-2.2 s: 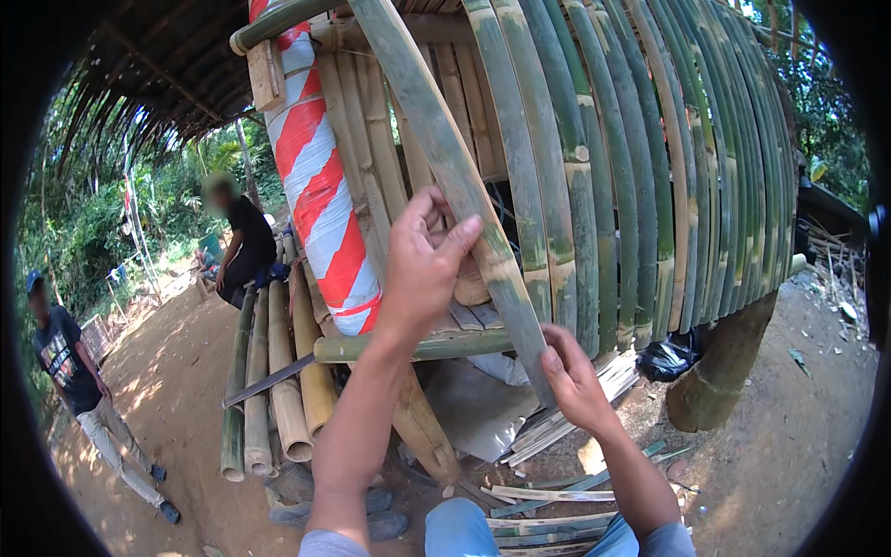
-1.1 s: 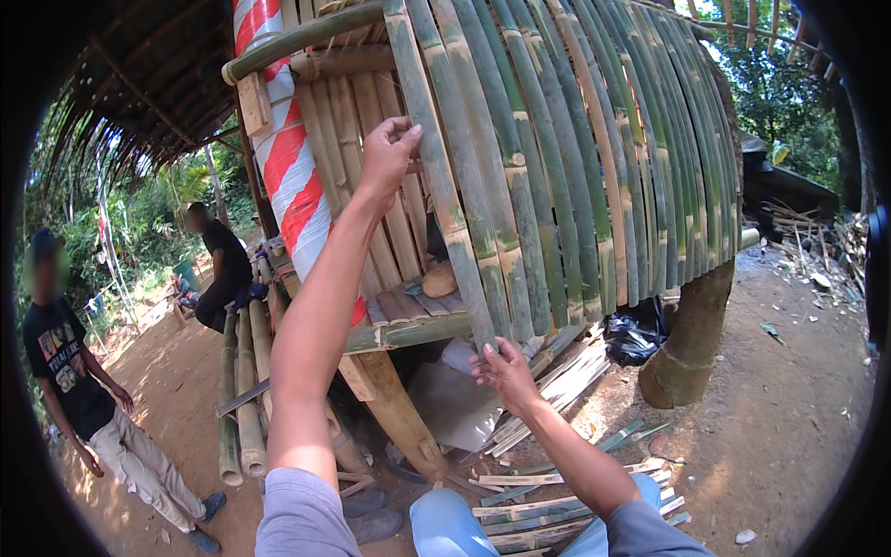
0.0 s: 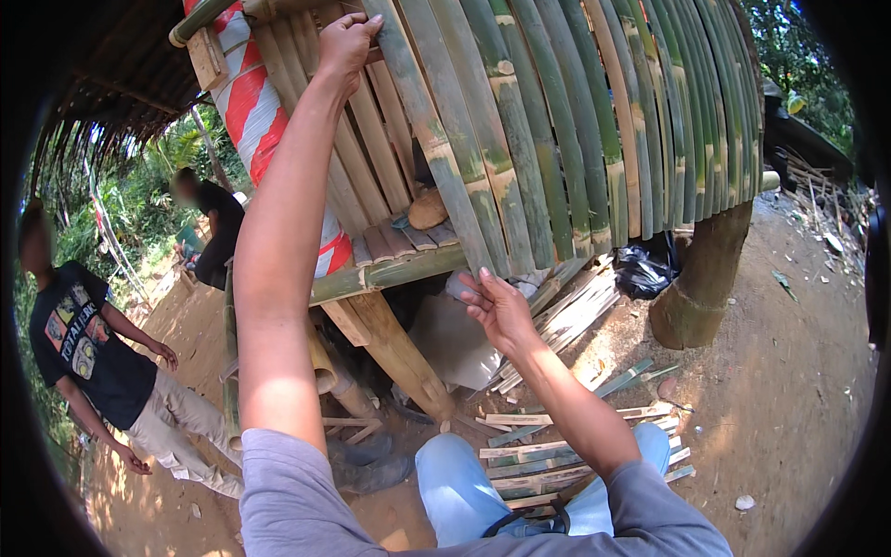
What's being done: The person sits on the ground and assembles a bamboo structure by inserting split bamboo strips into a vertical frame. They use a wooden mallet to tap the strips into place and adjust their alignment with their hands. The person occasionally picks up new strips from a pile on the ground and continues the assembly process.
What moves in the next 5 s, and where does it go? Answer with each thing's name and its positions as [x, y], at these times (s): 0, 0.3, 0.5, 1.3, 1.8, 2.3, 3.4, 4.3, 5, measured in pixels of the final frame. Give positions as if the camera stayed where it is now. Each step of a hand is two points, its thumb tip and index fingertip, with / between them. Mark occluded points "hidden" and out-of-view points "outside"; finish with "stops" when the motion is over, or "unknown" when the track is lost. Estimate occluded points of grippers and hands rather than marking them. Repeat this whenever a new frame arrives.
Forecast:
left hand: [378, 16]/[377, 17] [374, 21]/[371, 22] [379, 21]/[379, 23] [383, 24]/[382, 26] [411, 20]/outside [444, 63]/outside [437, 73]/outside unknown

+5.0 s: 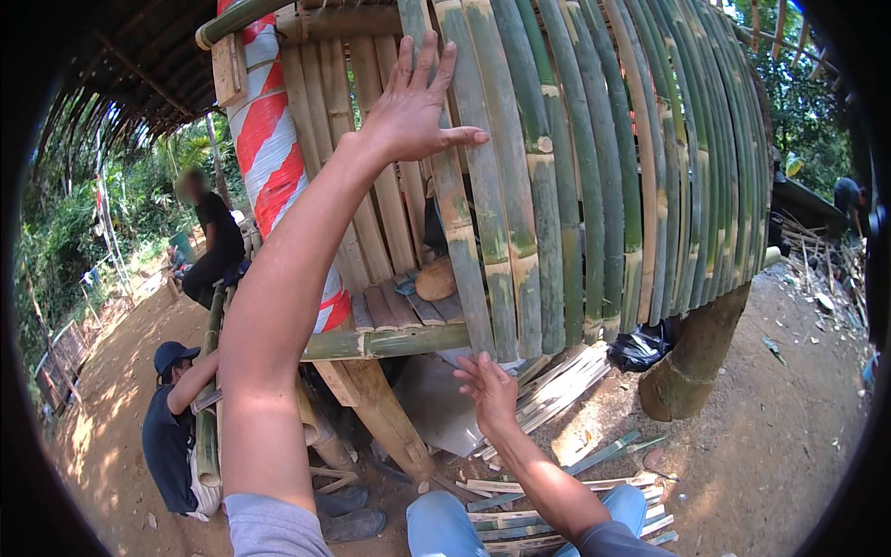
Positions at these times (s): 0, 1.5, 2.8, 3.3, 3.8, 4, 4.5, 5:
green bamboo strip with a tan edge: [447, 170] [460, 193] [447, 219] [441, 218] [451, 223] [449, 221] [450, 208] [448, 194]

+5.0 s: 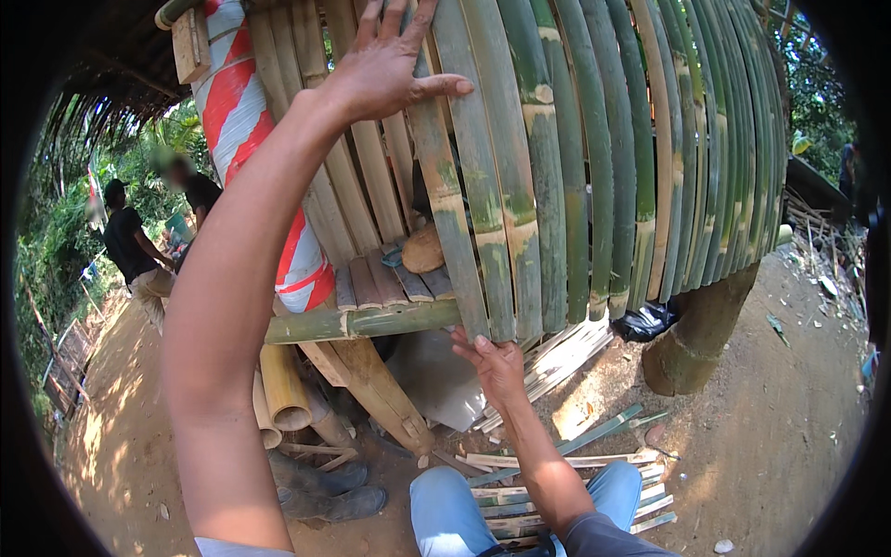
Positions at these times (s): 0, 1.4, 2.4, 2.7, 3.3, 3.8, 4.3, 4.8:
left hand: [458, 89]/outside [467, 95]/outside [469, 92]/outside [465, 85]/outside [429, 52]/outside [438, 91]/[437, 96] [430, 87]/[433, 86] [428, 89]/[431, 89]
right hand: [478, 336]/[468, 322] [481, 185]/[485, 129] [479, 188]/[484, 129] [464, 227]/[469, 152] [448, 258]/[462, 166] [458, 252]/[466, 167] [488, 216]/[477, 156] [490, 217]/[478, 158]

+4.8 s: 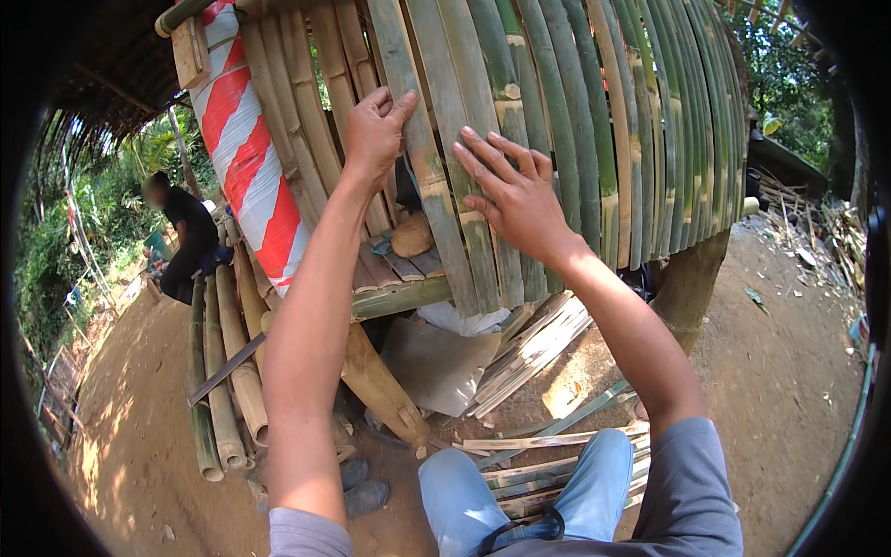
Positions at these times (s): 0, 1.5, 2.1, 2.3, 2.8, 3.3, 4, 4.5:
green bamboo strip with a tan edge: [419, 139] [424, 209] [582, 379] [618, 410] [570, 440] stops
narrow grey-green bamboo strip: hidden hidden hidden [570, 465] [554, 485] [558, 483] [600, 361] [624, 244]
left hand: [415, 92]/[416, 92] [391, 67]/[395, 68] [568, 401]/[568, 391] [576, 429]/[574, 420] [519, 499]/[518, 489] [512, 492]/[511, 483] [510, 439]/[509, 435] [543, 417]/[544, 407]
right hand: [473, 200]/[461, 149] [457, 178]/[446, 124] [694, 314]/[694, 286] [665, 413]/[661, 407] [663, 431]/[661, 429] [651, 427]/[647, 427] [596, 436]/[588, 434] [522, 455]/[519, 443]

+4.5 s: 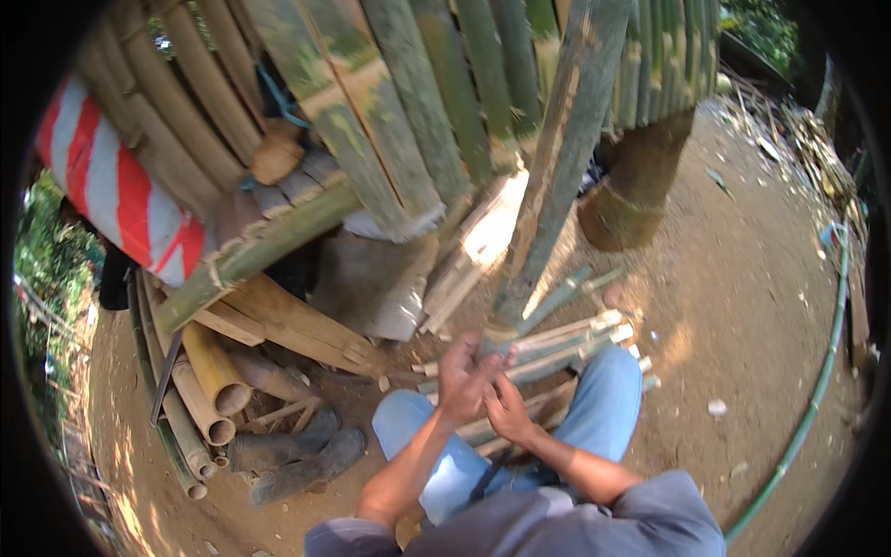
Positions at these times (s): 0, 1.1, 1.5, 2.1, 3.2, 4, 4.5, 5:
narrow grey-green bamboo strip: [574, 111] [262, 42] [261, 31] [247, 66] [526, 345] [510, 352] stops
wide green bamboo strip with a pale node: [553, 391] [553, 391] [553, 391] [553, 391] [553, 391] [537, 376] [517, 352] [528, 283]
left hand: [497, 350]/[496, 333] [233, 56]/[228, 46] [225, 28]/[223, 20] [204, 78]/[215, 51] [516, 370]/[517, 363] [515, 385]/[509, 377] [469, 366]/[470, 386] [455, 324]/[479, 348]
right hand: [482, 387]/[477, 370] [383, 256]/[374, 256] [377, 240]/[371, 247] [391, 269]/[381, 267] [662, 321]/[655, 317] [641, 308]/[633, 307] [633, 304]/[625, 301] [621, 280]/[610, 278]

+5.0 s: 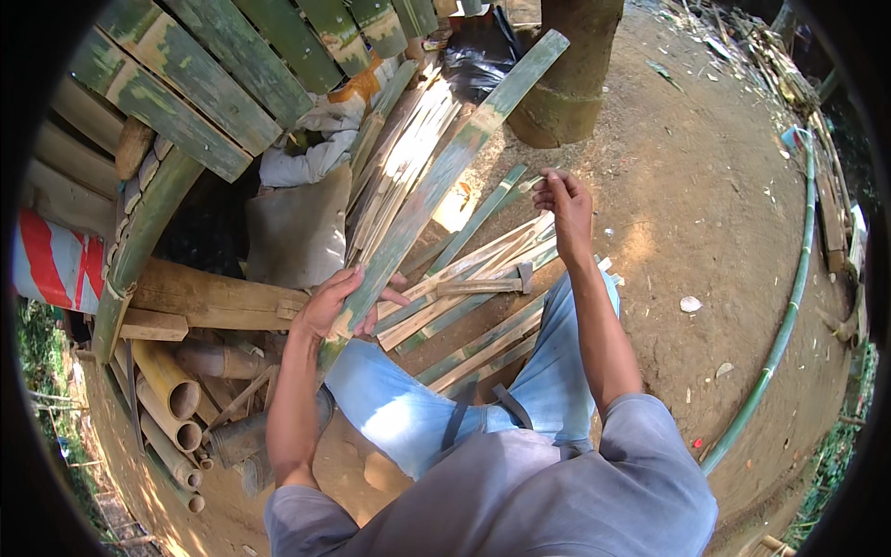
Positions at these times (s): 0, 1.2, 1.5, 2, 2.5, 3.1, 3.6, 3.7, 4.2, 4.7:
wide green bamboo strip with a pale node: [429, 195] [307, 271] [239, 255] [148, 241] [76, 183] hidden hidden hidden hidden hidden
left hand: [359, 260]/[397, 279] [146, 330]/[169, 268] [90, 304]/[110, 247] unknown
right hand: [553, 174]/[540, 173] [495, 239]/[508, 212] [454, 249]/[466, 228] [411, 287]/[405, 281] [324, 271]/[316, 263] [242, 223]/[239, 215] [244, 198]/[239, 201] [238, 197]/[232, 202] [238, 182]/[233, 192] [235, 185]/[226, 193]

